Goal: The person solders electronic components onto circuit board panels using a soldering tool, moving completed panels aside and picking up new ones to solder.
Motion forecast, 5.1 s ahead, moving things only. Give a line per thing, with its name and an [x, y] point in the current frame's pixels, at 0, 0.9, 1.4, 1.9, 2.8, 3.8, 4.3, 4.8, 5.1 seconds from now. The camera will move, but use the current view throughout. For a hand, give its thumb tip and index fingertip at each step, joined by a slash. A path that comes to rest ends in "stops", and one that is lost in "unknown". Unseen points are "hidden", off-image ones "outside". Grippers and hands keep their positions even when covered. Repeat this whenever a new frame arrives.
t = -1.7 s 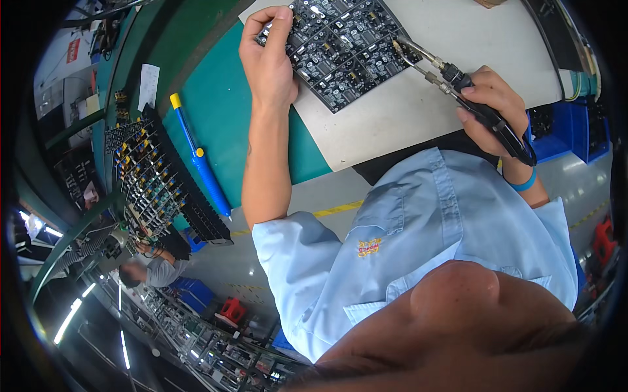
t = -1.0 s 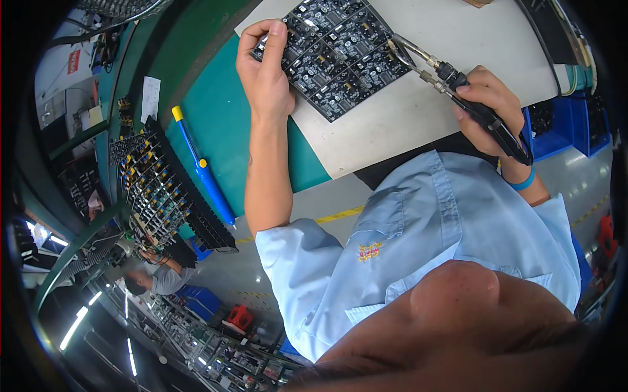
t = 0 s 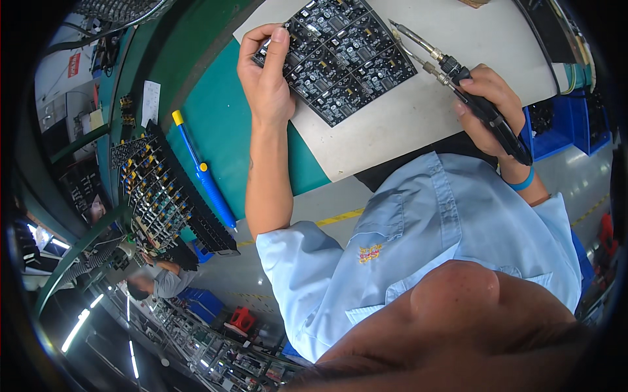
left hand: [283, 35]/[280, 29] [286, 38]/[284, 28] [287, 36]/[283, 28] [287, 36]/[284, 29] [286, 34]/[284, 30] [272, 38]/[288, 29] [263, 38]/[290, 29] [250, 42]/[287, 29] [244, 41]/[288, 28]

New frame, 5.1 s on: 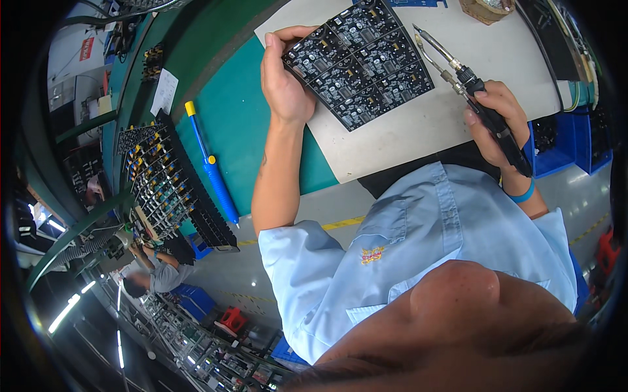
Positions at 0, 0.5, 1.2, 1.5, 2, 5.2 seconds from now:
left hand: [268, 37]/[311, 29] [260, 30]/[306, 26] [269, 30]/[312, 29] [261, 34]/[298, 29] [272, 36]/[303, 35] [253, 34]/[306, 27]

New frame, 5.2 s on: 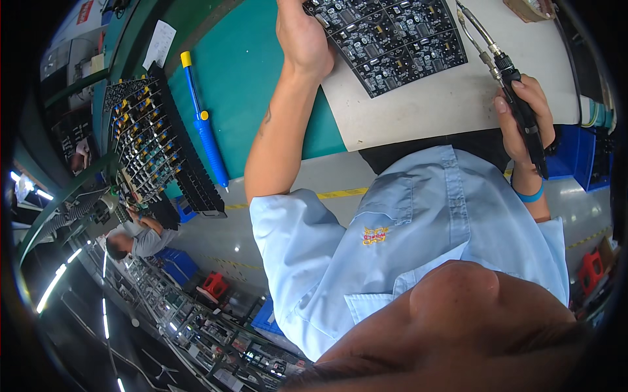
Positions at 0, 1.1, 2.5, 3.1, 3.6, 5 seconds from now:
left hand: outside outside outside outside outside [236, 97]/[216, 89]

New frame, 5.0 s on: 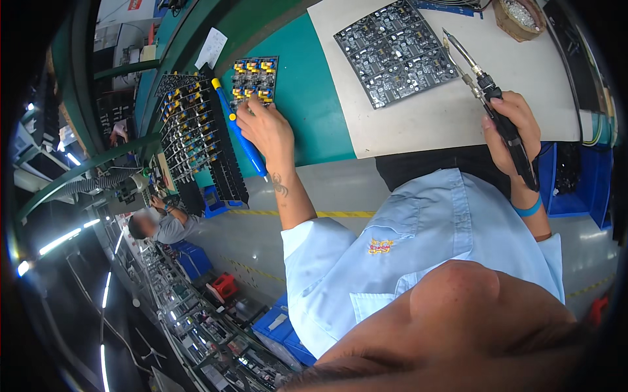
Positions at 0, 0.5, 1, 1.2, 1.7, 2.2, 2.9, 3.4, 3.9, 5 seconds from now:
black soldering gun with solder feeder: [496, 111] [500, 112] [504, 109] [506, 110] [509, 111] [508, 110] [507, 110] hidden hidden [508, 109]
left hand: [274, 103]/[257, 93] [349, 27]/[344, 16] [351, 20]/[357, 25] [348, 14]/[357, 19] [342, 9]/[353, 10] [333, 8]/[345, 9] [301, 13]/[333, 9] [307, 12]/[340, 13] [304, 12]/[338, 12] [300, 15]/[348, 18]
right hand: [487, 121]/[490, 101] [489, 118]/[493, 98] [490, 116]/[498, 97] stops

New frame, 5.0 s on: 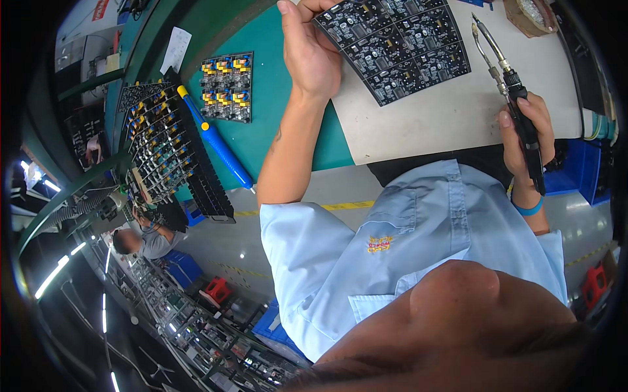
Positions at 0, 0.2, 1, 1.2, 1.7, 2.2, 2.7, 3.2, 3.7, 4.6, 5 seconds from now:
black soldering gun with solder feeder: [519, 111] [519, 111] [518, 110] [518, 110] [518, 108] [514, 113] [551, 181] [550, 211] [525, 88] [520, 90] [521, 84]
black circuit board panel: [396, 44] [397, 43] [398, 44] [399, 44] [389, 39] outside outside hidden hidden hidden hidden
black circuit board panel: [227, 87] [227, 87] [227, 87] [227, 87] [227, 87] [227, 87] [227, 87] [228, 89] [229, 90] [232, 92] [183, 143]
left hand: [280, 2]/[339, 4] [278, 2]/[337, 4] outside/[338, 6] [331, 1]/[337, 6] [295, 1]/[308, 1] [249, 1]/outside outside [256, 49]/[223, 43] [224, 78]/[195, 82] [251, 78]/[219, 71] [162, 135]/[169, 110]

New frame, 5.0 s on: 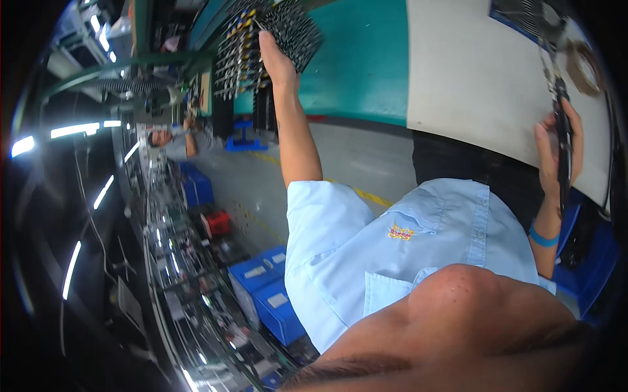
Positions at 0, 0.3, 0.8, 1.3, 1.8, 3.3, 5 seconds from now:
black soldering gun with solder feeder: [562, 118] [571, 118] [572, 126] [575, 136] [561, 125] [561, 128] [523, 137]
black circuit board panel: [291, 34] [381, 36] [455, 40] [450, 34] [455, 39] [476, 31] [455, 27]
left hand: [264, 36]/[277, 23] [339, 7]/[366, 11] outside/[470, 11] outside/[460, 12] [431, 1]/[447, 15] [433, 15]/[447, 4] [439, 4]/outside
right hand: [538, 126]/[557, 97] [548, 125]/[564, 101] [554, 134]/[569, 111] [552, 141]/[569, 115] [539, 133]/[560, 107] [539, 131]/[558, 105] [518, 150]/[516, 122]

